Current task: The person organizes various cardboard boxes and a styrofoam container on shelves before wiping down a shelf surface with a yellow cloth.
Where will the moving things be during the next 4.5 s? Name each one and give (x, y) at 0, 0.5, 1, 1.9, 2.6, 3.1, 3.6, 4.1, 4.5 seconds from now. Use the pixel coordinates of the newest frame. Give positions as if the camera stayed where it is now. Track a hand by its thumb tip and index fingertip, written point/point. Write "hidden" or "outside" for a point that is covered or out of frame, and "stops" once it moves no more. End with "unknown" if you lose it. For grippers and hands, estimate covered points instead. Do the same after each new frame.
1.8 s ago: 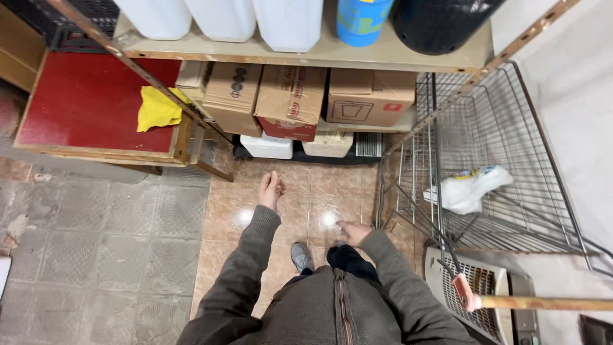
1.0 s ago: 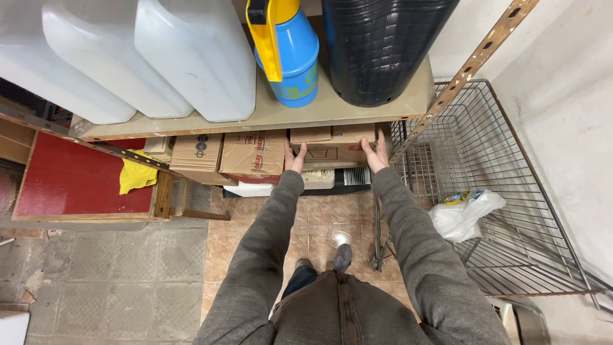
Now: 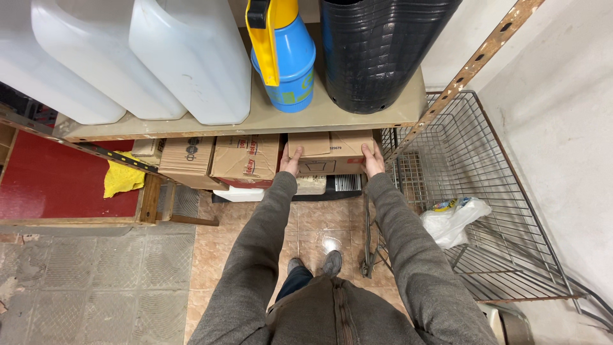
large brown cardboard box with red label: (330, 151) (332, 171) (325, 227) (186, 309) outside outside outside (26, 163) (44, 158)
left hand: (304, 146)/(287, 143) (298, 202)/(282, 190) (280, 290)/(265, 267) outside outside outside outside outside outside
right hand: (363, 143)/(374, 139) (371, 202)/(381, 193) (363, 299)/(378, 282) (248, 343)/(256, 309) outside (8, 340)/(19, 311) outside outside/(27, 187) (1, 197)/(28, 184)

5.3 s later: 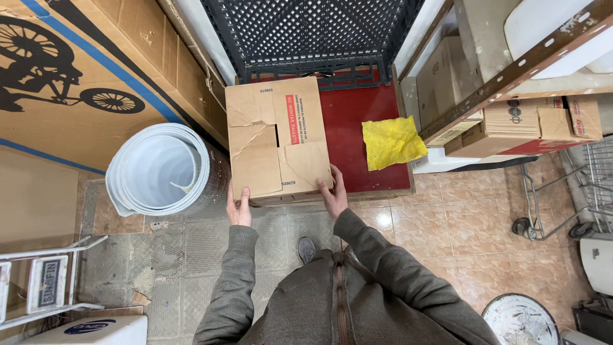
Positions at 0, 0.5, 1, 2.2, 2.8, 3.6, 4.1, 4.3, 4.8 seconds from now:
large brown cardboard box with red label: (279, 141) (326, 160) stops
red and brown Ilolay cardboard box: (565, 125) (565, 125) (565, 125) (565, 125) (565, 125) (576, 122) outside outside outside
left hand: (246, 188)/(230, 179) (240, 198)/(222, 196) (399, 262)/(402, 262) (575, 199)/(572, 201) (568, 146)/(533, 142) (555, 131)/(525, 127) (603, 159)/(563, 148) outside/(594, 182) outside/(603, 326)
right hand: (318, 179)/(329, 163) (331, 192)/(345, 174) (433, 285)/(446, 267) outside outside (610, 129)/(604, 124) outside outside outside

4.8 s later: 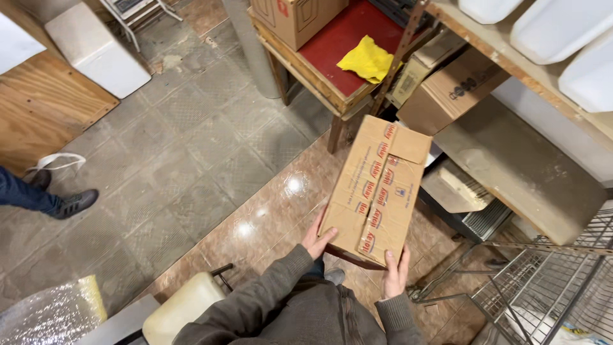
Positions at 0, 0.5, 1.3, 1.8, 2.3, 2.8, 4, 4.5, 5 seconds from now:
red and brown Ilolay cardboard box: (375, 190) (237, 144) outside outside outside outside outside stops
left hand: (338, 230)/(330, 204) (198, 220)/(184, 195) (119, 0)/outside outside outside outside (283, 123)/(280, 142) (366, 104)/(368, 117) (434, 87)/(426, 89)
right hand: (389, 252)/(401, 240) (262, 206)/(274, 181) (189, 20)/(214, 1) outside outside outside (238, 198)/(254, 200) (326, 207)/(339, 205) (450, 125)/(464, 135)

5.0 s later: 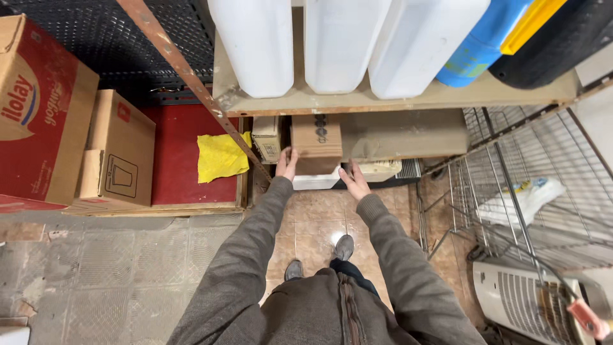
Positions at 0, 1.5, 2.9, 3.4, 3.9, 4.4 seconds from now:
narrow brown cardboard box with black circles: (317, 142) (342, 259) (164, 286) (132, 160) (140, 138) (146, 148)
left hand: (296, 147)/(291, 146) (331, 323)/(309, 291) outside/(132, 344) (99, 209)/(97, 198) (106, 174)/(109, 175) (127, 197)/(124, 204)
right hand: (338, 166)/(351, 157) (367, 319)/(378, 292) (208, 335)/(214, 298) (143, 212)/(165, 186) (148, 179)/(167, 159) (158, 180)/(179, 163)

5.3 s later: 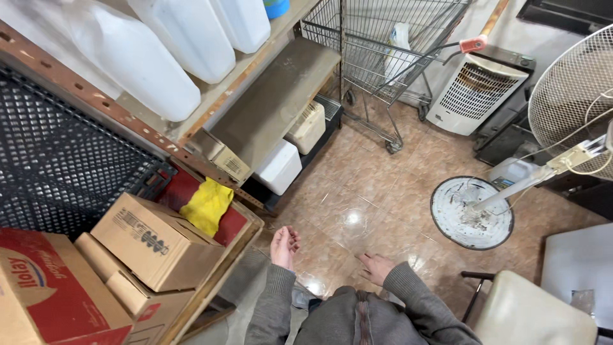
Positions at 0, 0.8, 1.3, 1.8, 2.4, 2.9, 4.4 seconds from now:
slim beige alfajores box: (222, 158) (222, 158) (222, 158) (218, 164) (281, 153) (306, 193) (91, 258)
left hand: (285, 228)/(290, 228) (296, 210)/(293, 209) (243, 148)/(217, 158) (229, 153)/(209, 164) (323, 159)/(293, 170) (364, 189)/(338, 232) (95, 259)/(54, 300)
right hand: (358, 272)/(356, 256) (381, 222)/(369, 205) (314, 163)/(299, 151) (308, 154)/(292, 149) (284, 108)/(274, 104) (292, 142)/(280, 148) (305, 216)/(295, 210)

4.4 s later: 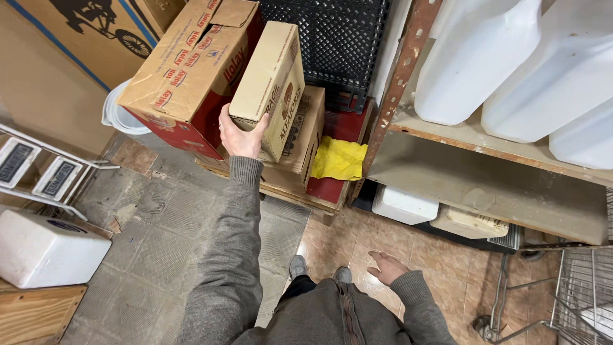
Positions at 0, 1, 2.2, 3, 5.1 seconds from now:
slim beige alfajores box: (270, 88) (265, 107) (265, 107) (265, 107) hidden
yellow cloth: (339, 159) (328, 183) outside outside (602, 229)
left hand: (266, 116)/(228, 104) (284, 228)/(280, 205) (347, 318)/(354, 311) (438, 280)/(445, 283) outside/(425, 343)
right hand: (368, 269)/(369, 252) (340, 206)/(338, 204) outside outside (571, 225)/(578, 214)

